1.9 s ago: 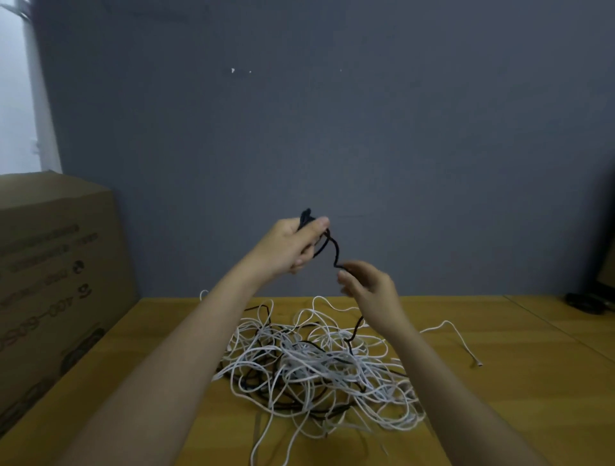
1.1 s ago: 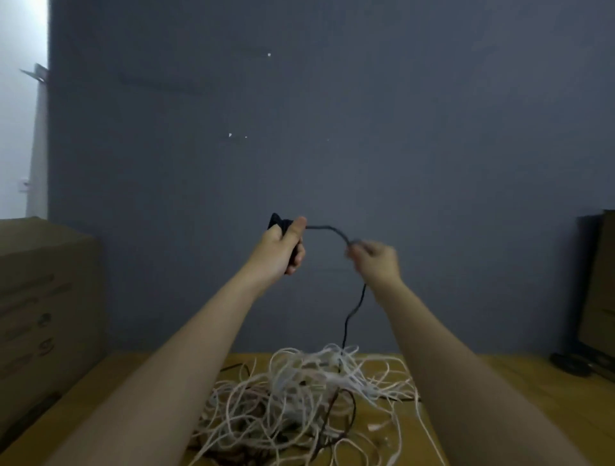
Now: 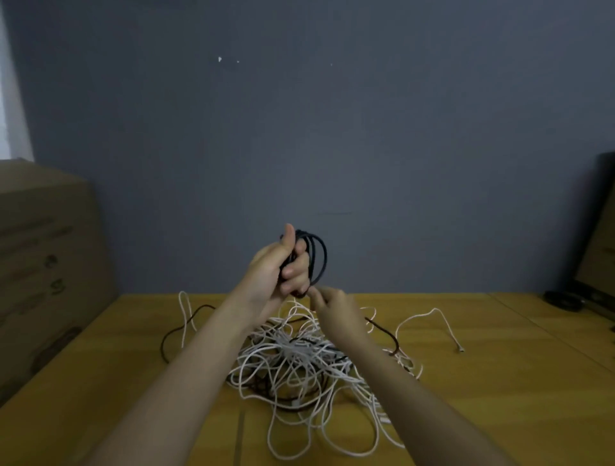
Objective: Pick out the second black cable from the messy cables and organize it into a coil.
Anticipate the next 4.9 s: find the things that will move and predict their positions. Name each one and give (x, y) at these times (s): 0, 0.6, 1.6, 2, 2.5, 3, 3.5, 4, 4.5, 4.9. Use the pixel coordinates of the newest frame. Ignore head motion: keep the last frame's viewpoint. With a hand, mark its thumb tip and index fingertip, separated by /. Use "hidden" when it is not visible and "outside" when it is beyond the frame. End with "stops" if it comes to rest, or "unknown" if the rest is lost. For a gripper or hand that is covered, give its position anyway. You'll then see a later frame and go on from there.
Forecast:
black cable: (304, 259) (297, 266) (280, 162) (267, 176) (257, 182) (291, 248) (293, 253) (253, 260) (277, 230) (280, 242)
tangle of white cables: (303, 370) (303, 370) (314, 286) (292, 346) stops
left hand: (293, 225)/(301, 254) (326, 278)/(303, 284) (298, 149)/(283, 171) (287, 161)/(274, 185) (277, 169)/(260, 195) (298, 228)/(290, 250) (309, 251)/(286, 269) (252, 220)/(245, 252) (264, 195)/(275, 224) (310, 250)/(291, 253)
right hand: (309, 282)/(319, 308) (330, 292)/(324, 289) (371, 153)/(362, 164) (343, 208)/(340, 217) (393, 124)/(373, 130) (293, 301)/(292, 304) (384, 177)/(381, 180) (293, 295)/(295, 304) (325, 284)/(316, 268) (304, 309)/(300, 312)

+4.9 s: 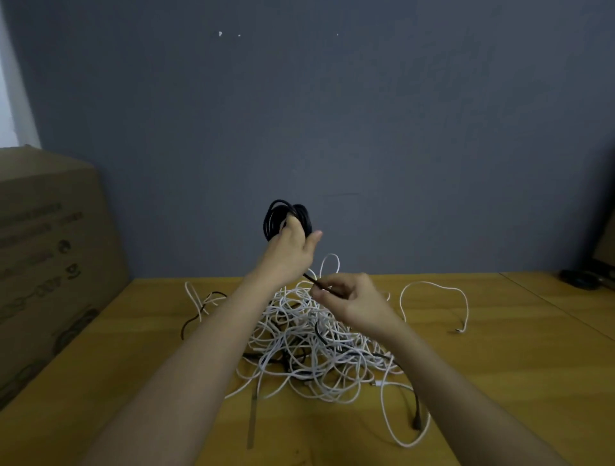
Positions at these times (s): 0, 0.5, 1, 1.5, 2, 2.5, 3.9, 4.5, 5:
black cable: (287, 221) (308, 268) (285, 197) (285, 196) (302, 225) (279, 241) (357, 221) (354, 193) (335, 180)
tangle of white cables: (307, 341) (307, 341) (310, 303) (315, 337) (315, 337) (315, 337) (358, 300) (364, 302) (321, 341)
left hand: (318, 229)/(299, 232) (328, 259)/(306, 284) (295, 180)/(285, 208) (303, 181)/(292, 209) (286, 185)/(293, 225) (311, 250)/(291, 256) (368, 213)/(366, 231) (372, 183)/(370, 205) (354, 168)/(351, 195)
right hand: (313, 287)/(309, 291) (331, 270)/(335, 277) (367, 194)/(355, 201) (386, 164)/(374, 166) (343, 228)/(340, 243) (301, 312)/(295, 304) (412, 212)/(404, 216) (409, 201)/(403, 205) (410, 197)/(403, 200)

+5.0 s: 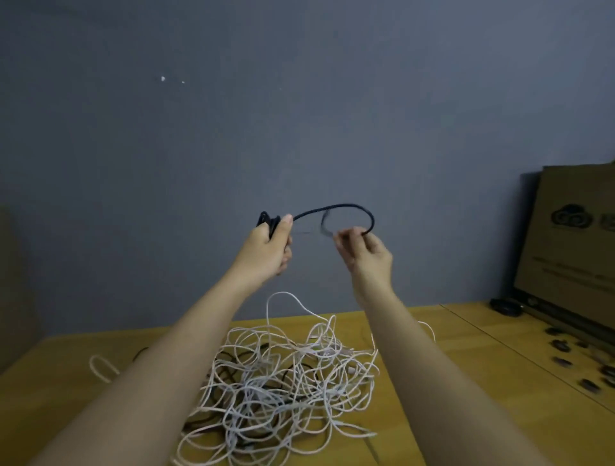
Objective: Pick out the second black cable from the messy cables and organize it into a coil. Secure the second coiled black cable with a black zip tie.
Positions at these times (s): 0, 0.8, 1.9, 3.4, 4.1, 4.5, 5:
black cable: (272, 226) (262, 303) (265, 395) (261, 456) (278, 270) (264, 233) (324, 258)
left hand: (289, 215)/(286, 242) (245, 269)/(255, 303) (298, 407)/(275, 409) (278, 400)/(262, 445) (272, 244)/(272, 267) (259, 214)/(259, 234) (307, 226)/(301, 246)
right hand: (347, 241)/(341, 244) (302, 353)/(290, 338) (328, 399)/(316, 392) (289, 403)/(269, 409) (286, 250)/(274, 263) (277, 217)/(266, 228) (330, 231)/(327, 249)

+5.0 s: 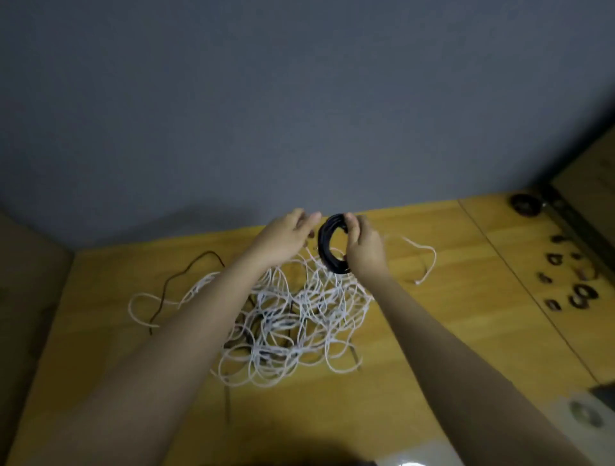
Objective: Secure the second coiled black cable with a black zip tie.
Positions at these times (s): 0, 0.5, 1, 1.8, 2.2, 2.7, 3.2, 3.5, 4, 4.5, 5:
black cable: (335, 243) (465, 301) (580, 326) outside outside outside (607, 268) outside outside outside outside
black cable tie: (586, 272) (586, 272) (586, 272) (586, 272) (591, 274) (591, 250) (584, 241) (597, 233) (604, 233) (614, 234) outside
left hand: (317, 211)/(309, 224) (398, 261)/(387, 271) (498, 270)/(485, 274) (572, 260)/(560, 261) (590, 267)/(590, 264) (590, 240)/(585, 240) (574, 240)/(567, 241) (583, 237)/(584, 233) (584, 243)/(610, 233) outside/(607, 226) outside/(613, 226)
right hand: (346, 211)/(341, 224) (474, 277)/(464, 290) (598, 306)/(581, 315) outside outside outside (608, 244)/(608, 266) (614, 230)/outside outside/(606, 227) outside/(604, 229) outside/(605, 231)

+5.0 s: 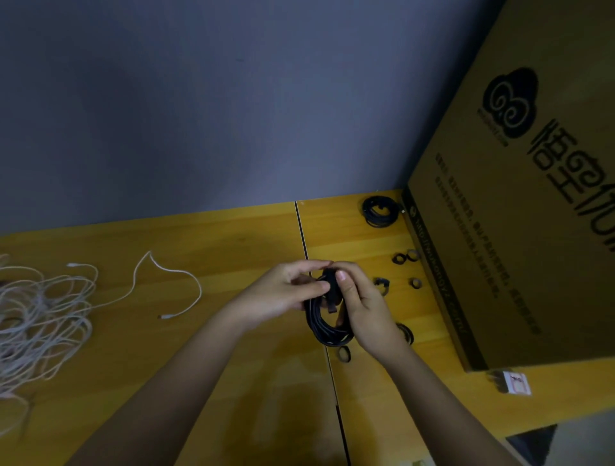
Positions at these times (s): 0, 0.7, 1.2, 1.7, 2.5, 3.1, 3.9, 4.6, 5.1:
black cable: (330, 308) (314, 288) (294, 275) (296, 279) (306, 285) (296, 291) (307, 264) (323, 252) (351, 222)
black cable tie: (332, 286) (307, 267) (297, 251) (297, 257) (315, 224) (313, 241) (318, 247) (333, 228) (350, 205)
left hand: (330, 281)/(337, 260) (306, 262)/(315, 251) (291, 239)/(305, 238) (294, 239)/(308, 235) (306, 242)/(316, 253) (301, 254)/(311, 226) (305, 267)/(319, 232) (327, 238)/(331, 225) (349, 211)/(346, 209)
right hand: (338, 272)/(323, 268) (312, 285)/(305, 279) (304, 272)/(302, 267) (310, 270)/(310, 272) (313, 206)/(315, 215) (304, 230)/(304, 236) (308, 238)/(308, 233) (336, 233)/(326, 251) (372, 219)/(374, 208)

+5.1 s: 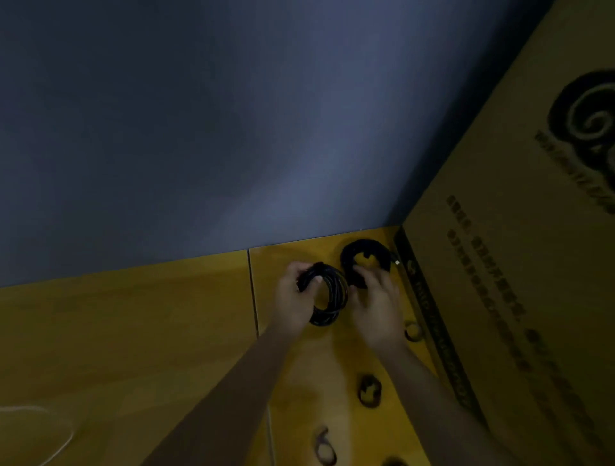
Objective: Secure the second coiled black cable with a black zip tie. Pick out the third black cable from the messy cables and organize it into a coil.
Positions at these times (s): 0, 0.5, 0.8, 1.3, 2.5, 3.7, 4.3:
black cable: (322, 294) (320, 273) (322, 266) (323, 252) hidden hidden hidden
black cable tie: (319, 268) (317, 255) (321, 248) (322, 236) hidden hidden hidden
left hand: (318, 276)/(315, 270) (330, 278)/(298, 249) (331, 293)/(305, 252) (311, 274)/(296, 244) outside outside unknown
right hand: (353, 286)/(355, 267) (357, 276)/(352, 260) (364, 278)/(359, 267) (353, 290)/(352, 267) outside outside unknown

